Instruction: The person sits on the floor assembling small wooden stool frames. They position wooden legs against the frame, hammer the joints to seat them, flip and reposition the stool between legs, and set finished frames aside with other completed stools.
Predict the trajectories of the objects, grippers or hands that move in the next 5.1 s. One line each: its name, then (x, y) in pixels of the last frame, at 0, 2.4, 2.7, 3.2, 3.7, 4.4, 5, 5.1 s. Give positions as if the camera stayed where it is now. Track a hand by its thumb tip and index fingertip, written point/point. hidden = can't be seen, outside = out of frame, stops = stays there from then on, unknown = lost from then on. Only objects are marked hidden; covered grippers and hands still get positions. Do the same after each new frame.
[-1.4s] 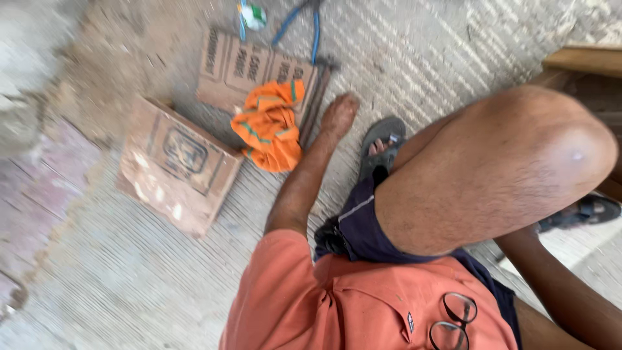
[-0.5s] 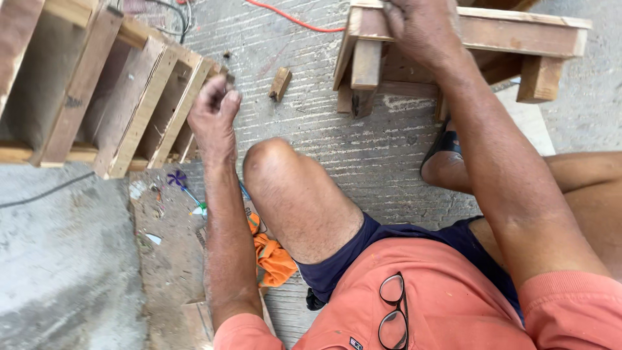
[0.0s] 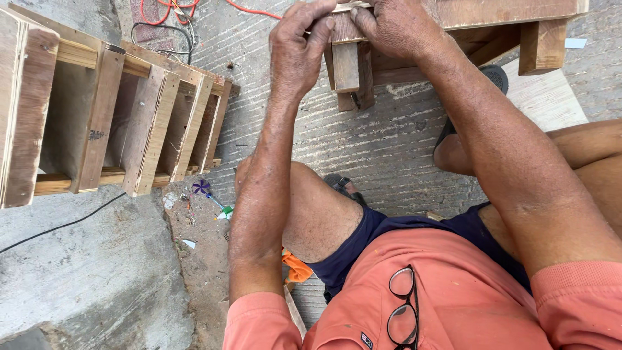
hammer with dark handle: hidden (285, 207) (212, 149) (313, 74) (305, 75) (304, 86) (246, 72) (179, 96)
small wooden stool: (452, 29) (378, 49) (451, 26) (456, 19) (459, 23) (453, 27) stops
left hand: (333, 20)/(332, 6) (300, 210)/(298, 219) (240, 186)/(242, 181) (310, 140)/(294, 104) (298, 138)/(281, 103) (300, 148)/(287, 121) (252, 182)/(256, 154) (233, 201)/(245, 182)

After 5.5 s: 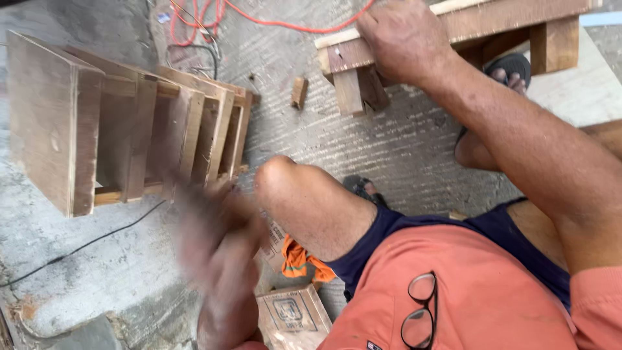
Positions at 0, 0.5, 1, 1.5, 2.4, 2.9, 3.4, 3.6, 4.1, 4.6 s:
hammer with dark handle: (170, 165) (163, 212) (155, 263) (147, 320) (163, 293) (275, 134) (318, 127) (247, 124) hidden hidden
small wooden stool: (455, 34) (455, 35) (455, 37) (455, 41) (457, 38) (457, 36) (455, 35) (455, 34) (459, 28) (443, 25)
left hand: (248, 225)/(243, 194) (225, 239)/(247, 223) (238, 211)/(234, 211) (216, 235)/(194, 223) (253, 220)/(256, 206) (306, 188)/(292, 174) (317, 178)/(314, 182) (271, 188)/(272, 186) (320, 192)/(314, 187) (294, 148)/(291, 135)
right hand: (374, 40)/(374, 29) (375, 42)/(377, 35) (374, 44)/(375, 37) (374, 44)/(376, 38) (372, 44)/(373, 38) (369, 41)/(371, 37) (371, 43)/(370, 36) (377, 43)/(375, 34) (390, 39)/(388, 27) (405, 39)/outside

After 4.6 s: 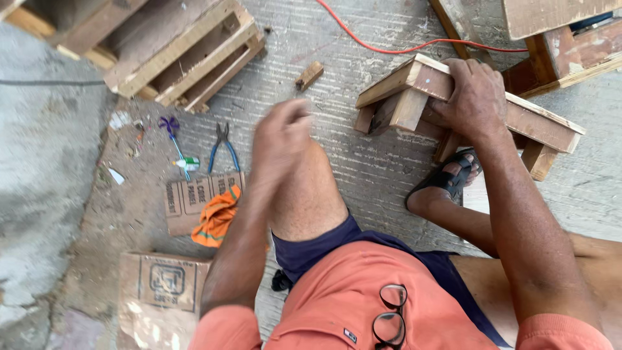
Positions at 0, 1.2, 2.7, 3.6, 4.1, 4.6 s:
small wooden stool: (466, 112) (413, 72) (419, 107) hidden hidden (443, 129)
left hand: (303, 127)/(303, 114) (380, 112)/(363, 90) (441, 171)/(437, 135) (446, 175)/(439, 155) (260, 185)/(258, 185) (285, 184)/(284, 185)
right hand: (434, 103)/(445, 64) (485, 62)/(497, 35) (500, 150)/(496, 121) unknown

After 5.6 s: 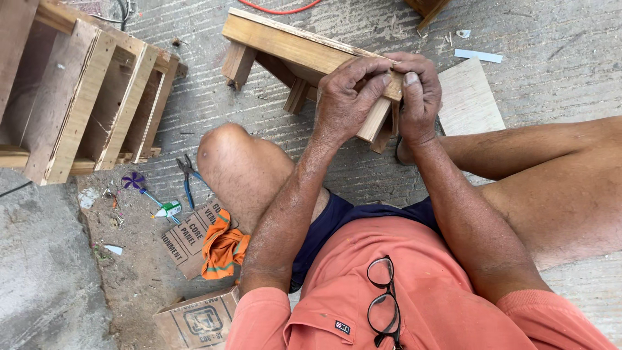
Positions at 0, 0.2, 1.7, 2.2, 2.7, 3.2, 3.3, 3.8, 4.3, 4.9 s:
hammer with dark handle: hidden hidden (271, 184) (255, 163) (214, 111) (357, 88) (362, 93) (340, 83) (339, 102) (351, 111)
small wooden stool: (311, 68) (312, 68) (376, 59) (324, 60) (319, 55) (322, 53) (322, 54) (323, 53) (325, 59) (318, 66)
small metal nail: hidden hidden hidden (393, 57) (401, 54) (408, 52) (408, 52) (410, 54) (420, 68) (420, 68)
left hand: (388, 77)/(388, 65) (387, 78)/(385, 67) (288, 190)/(277, 194) (271, 193)/(269, 195) (242, 174)/(250, 147) (323, 157)/(322, 126) (326, 159)/(324, 125) (312, 156)/(309, 124) (317, 160)/(311, 133) (313, 173)/(311, 135)
right hand: (410, 75)/(398, 69) (408, 77)/(398, 71) (446, 49)/(452, 46) (415, 70)/(420, 70) (398, 71)/(403, 67) (393, 70)/(399, 67) (393, 71)/(398, 68) (392, 71)/(399, 65) (401, 97)/(414, 54) (391, 112)/(401, 75)

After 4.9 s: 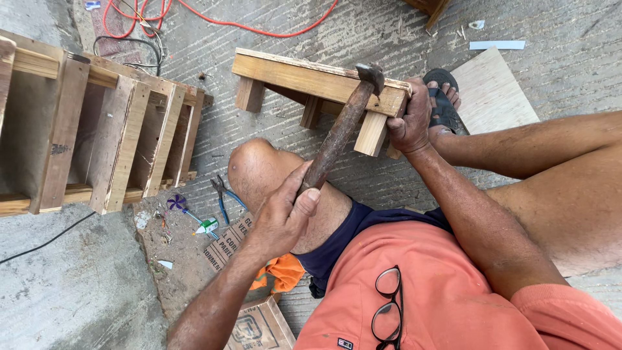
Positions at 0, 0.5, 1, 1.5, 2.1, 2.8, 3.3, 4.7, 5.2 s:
hammer with dark handle: (340, 134) (334, 140) (275, 99) (365, 24) (357, 17) (368, 15) (365, 27) (376, 12) (374, 19)
small wooden stool: (319, 89) (320, 87) (320, 94) (321, 85) (324, 80) (322, 83) (319, 81) stops
small metal nail: (389, 95) (389, 95) hidden hidden hidden hidden hidden hidden (394, 14)
left hand: (311, 193)/(310, 158) (309, 200)/(309, 181) (295, 184)/(284, 165) (360, 79)/(341, 55) (361, 63)/(350, 44) (371, 56)/(360, 41) (369, 62)/(358, 44) (373, 73)/(354, 50) (376, 64)/(358, 39)
right hand: (391, 124)/(402, 86) (392, 124)/(401, 87) (391, 122)/(400, 86) (412, 104)/(404, 74) (452, 71)/(421, 71) (472, 51)/(463, 39) (474, 39)/(472, 25) (430, 79)/(439, 74) (430, 18)/(426, 17)

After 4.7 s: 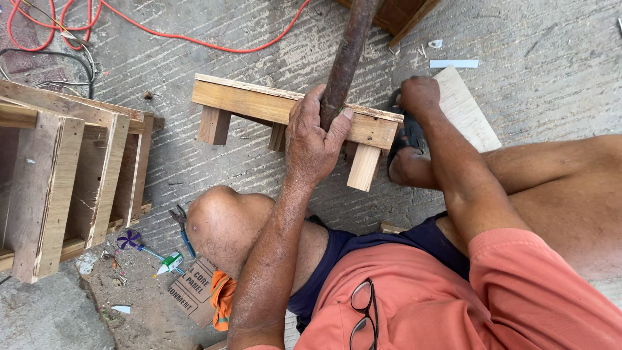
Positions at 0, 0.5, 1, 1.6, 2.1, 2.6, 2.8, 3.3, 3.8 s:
hammer with dark handle: (350, 49) (348, 55) (348, 49) (349, 56) (351, 58) (350, 57) (350, 56) (337, 58) (331, 158)
small metal nail: hidden (390, 53) (392, 70) (394, 96) (386, 105) (387, 111) (386, 111) (375, 110) (369, 111)
left hand: (350, 111)/(327, 85) (352, 101)/(331, 74) (352, 99)/(331, 72) (356, 96)/(334, 70) (359, 95)/(333, 67) (356, 98)/(335, 70) (355, 97)/(333, 68) (342, 108)/(327, 81) (315, 228)/(298, 187)
right hand: (394, 98)/(402, 93) (400, 51)/(397, 50) (399, 102)/(393, 98) (396, 99)/(398, 98) (383, 116)/(386, 111) (377, 120)/(380, 115) (376, 118)/(378, 114) (372, 119)/(375, 117) (366, 116)/(367, 115)

